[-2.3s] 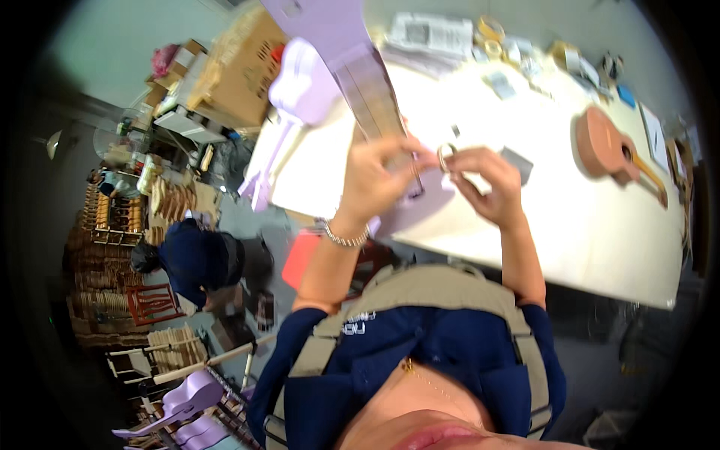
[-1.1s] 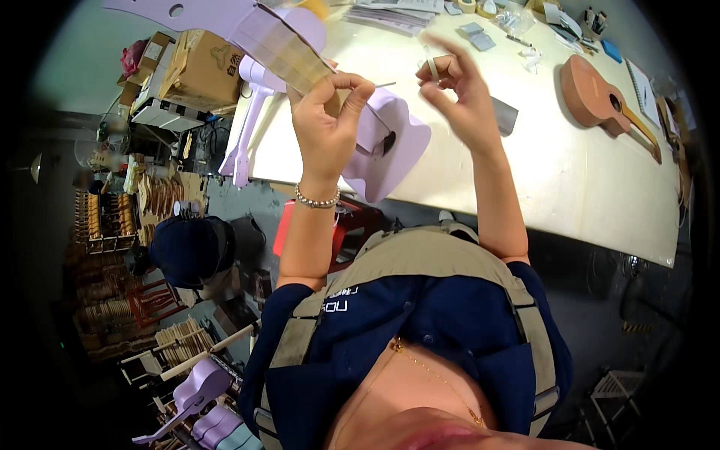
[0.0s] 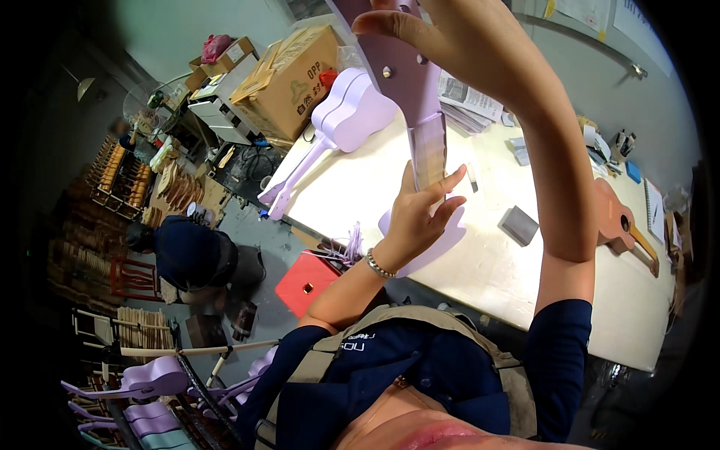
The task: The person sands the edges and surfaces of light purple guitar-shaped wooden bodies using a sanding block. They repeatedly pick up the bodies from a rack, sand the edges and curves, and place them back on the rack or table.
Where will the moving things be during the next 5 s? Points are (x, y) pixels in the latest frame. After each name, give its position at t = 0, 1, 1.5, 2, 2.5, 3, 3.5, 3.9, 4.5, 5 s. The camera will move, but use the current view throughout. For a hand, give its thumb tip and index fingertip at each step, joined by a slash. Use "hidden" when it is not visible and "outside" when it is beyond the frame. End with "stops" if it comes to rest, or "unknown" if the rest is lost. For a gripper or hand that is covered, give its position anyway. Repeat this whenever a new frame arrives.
light purple ukulele: (428, 169) (415, 187) (408, 195) (404, 200) (401, 189) (410, 181) (397, 184) (379, 198) (377, 207) (355, 206)
small roll of tape: hidden (457, 154) (459, 159) (461, 163) (491, 113) (481, 88) (470, 63) (438, 139) (416, 139) (400, 139)
left hand: (460, 201)/(467, 171) (430, 160)/(429, 139) (433, 177)/(427, 172) (406, 183)/(398, 182) (420, 181)/(415, 149) (440, 202)/(447, 172) (409, 160)/(370, 115) (372, 145)/(370, 116) (396, 172)/(387, 163) (348, 176)/(344, 174)
right hand: (368, 19)/outside (464, 171)/(469, 141) (447, 182)/(447, 173) (461, 170)/(468, 139) (461, 132)/(465, 130) outside/(394, 1) (470, 69)/(471, 53) (442, 150)/(452, 134) (411, 174)/(410, 162) (378, 181)/(380, 151)

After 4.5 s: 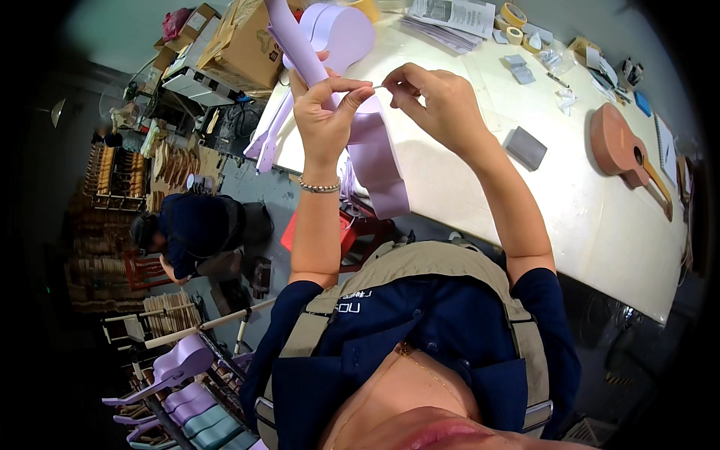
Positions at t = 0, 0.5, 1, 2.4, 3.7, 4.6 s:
light purple ukulele: (360, 135) (333, 137) (307, 151) (338, 145) (355, 93) (348, 74)
small roll of tape: (392, 49) (375, 53) (337, 28) hidden (565, 221) hidden
left hand: (377, 92)/(365, 83) (319, 104)/(318, 102) (287, 119)/(269, 96) (323, 126)/(308, 106) (307, 139)/(319, 133) (314, 113)/(336, 118)
right hand: (397, 93)/(394, 78) (357, 104)/(354, 70) (319, 78)/(326, 69) (176, 25)/(195, 11) (566, 225)/(570, 220) (564, 191)/(572, 181)

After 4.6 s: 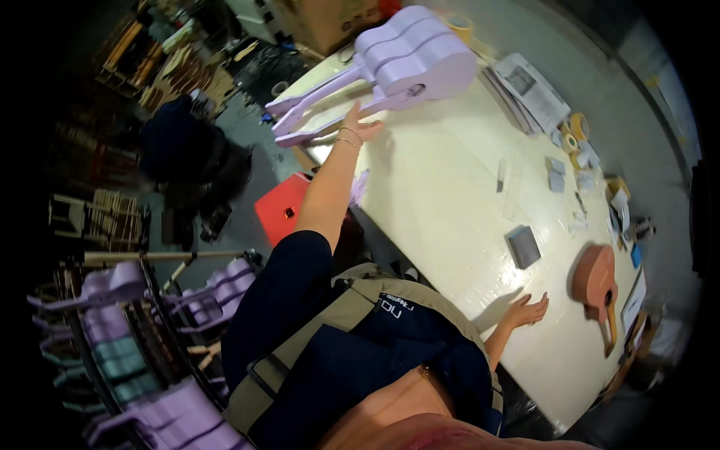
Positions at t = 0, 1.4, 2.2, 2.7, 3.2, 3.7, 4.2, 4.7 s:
light purple ukulele: (414, 88) (399, 88) (399, 88) (399, 88) (414, 87) (468, 177) (491, 257) (468, 224)
light purple ukulele: hidden (147, 367) (433, 209) (460, 202) stops
left hand: (359, 102)/(374, 117) (98, 367)/(105, 376) (334, 172)/(358, 166) (389, 179)/(385, 176) (378, 111)/(369, 96) (379, 176)/(393, 146) (385, 217)/(413, 191) (381, 207)/(399, 179)
right hand: (532, 298)/(543, 294) (393, 264)/(393, 261) (515, 334)/(519, 333) (507, 336)/(509, 334) (497, 324)/(501, 322) (529, 285)/(535, 262) (535, 333)/(539, 291) (523, 305)/(526, 303)

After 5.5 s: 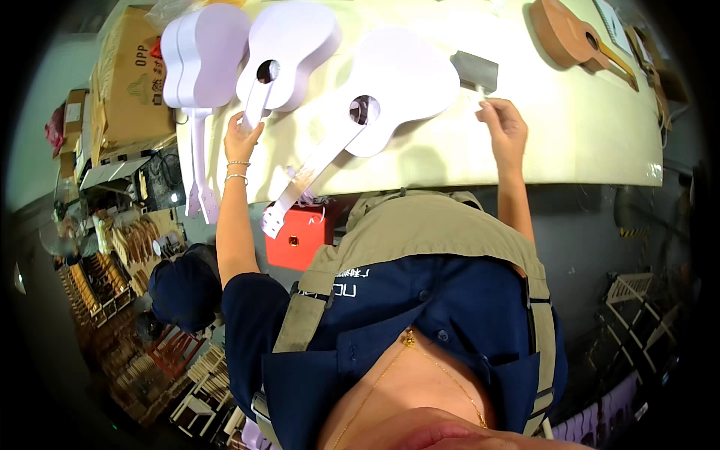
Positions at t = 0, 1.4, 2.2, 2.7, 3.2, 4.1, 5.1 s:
light purple ukulele: (273, 67) (269, 73) (269, 73) (269, 73) (269, 73) (237, 72) (258, 153)
small roll of tape: (481, 94) hidden (531, 108) stops
left hand: (264, 125)/(246, 115) (397, 91)/(387, 86) (336, 34)/(334, 40) (339, 24)/(332, 27) (262, 84)/(235, 82) (248, 126)/(231, 126) (280, 161)/(294, 148)
right hand: (484, 107)/(483, 104) (538, 92)/(542, 89) (470, 50)/(478, 30) (460, 52)/(463, 33) (474, 54)/(476, 35) (521, 101)/(520, 88) (429, 55)/(425, 53)

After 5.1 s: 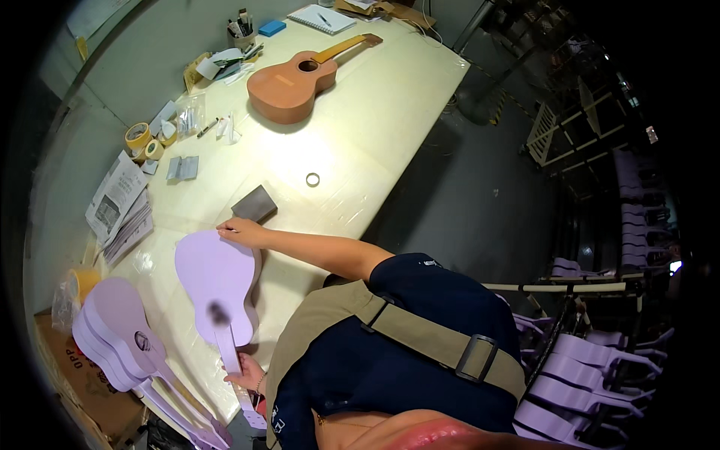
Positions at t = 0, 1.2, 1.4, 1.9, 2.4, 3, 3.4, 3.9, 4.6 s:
light purple ukulele: (219, 306) (226, 363) (224, 363) (223, 350) (219, 362) (216, 370) (230, 388) (232, 413) (241, 384)
left hand: (221, 380)/(222, 364) (236, 439)/(224, 428) (229, 438)/(217, 421) (219, 437)/(203, 417) (226, 426)/(196, 403) (226, 447)/(205, 438) outside/(243, 439) (245, 445)/(234, 431) (236, 440)/(235, 438)
right hand: (217, 235)/(218, 232) (239, 242)/(231, 268) (233, 242)/(225, 269) (248, 229)/(241, 260) (268, 283)/(250, 272) (263, 291)/(246, 279) (264, 309)/(226, 287) (273, 366)/(201, 352) (267, 314)/(220, 275)

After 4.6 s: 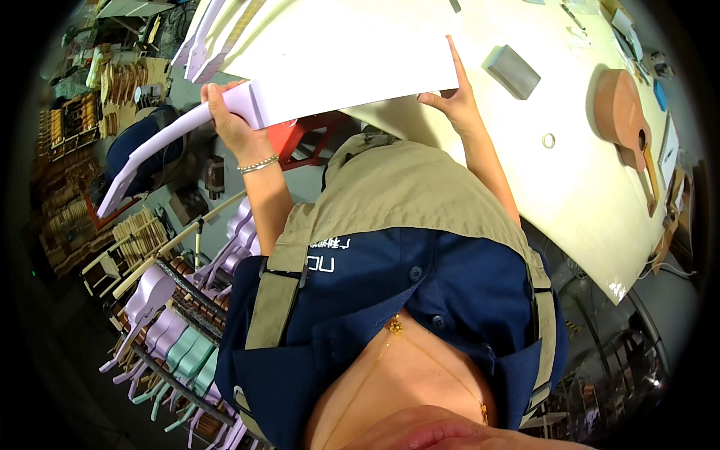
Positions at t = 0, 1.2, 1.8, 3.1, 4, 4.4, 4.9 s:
light purple ukulele: (315, 81) (340, 47) (326, 40) (331, 68) (337, 70) (343, 66) (359, 69)
small roll of tape: (549, 141) (549, 141) (549, 141) (549, 141) (549, 141) (549, 141) (524, 114)
left hand: (212, 88)/(214, 86) (252, 25)/(242, 4) (234, 28)/(236, 1) (246, 76)/(256, 64) (253, 78)/(261, 66) (267, 75)/(277, 65) (298, 75)/(294, 97)
right hand: (414, 102)/(446, 38) (428, 92)/(478, 41) (475, 77)/(484, 59) (414, 76)/(430, 46) (430, 80)/(433, 59) (514, 131)/(522, 132) (517, 120)/(518, 123)

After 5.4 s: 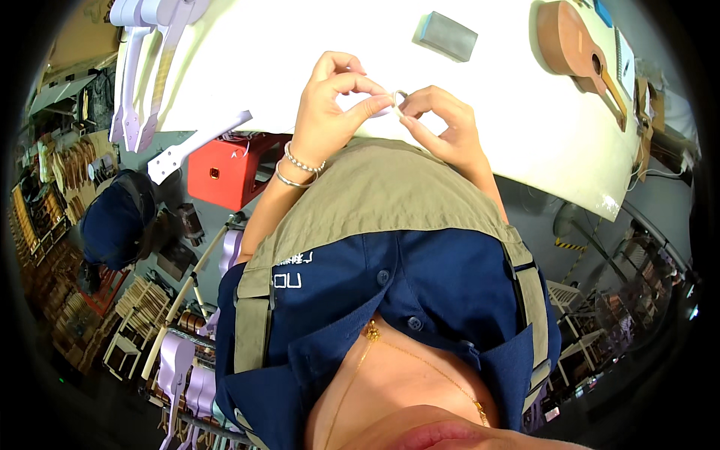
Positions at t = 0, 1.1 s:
left hand: (388, 104)/(382, 96) (370, 67)/(364, 71)
right hand: (407, 120)/(412, 113) (517, 99)/(534, 90)

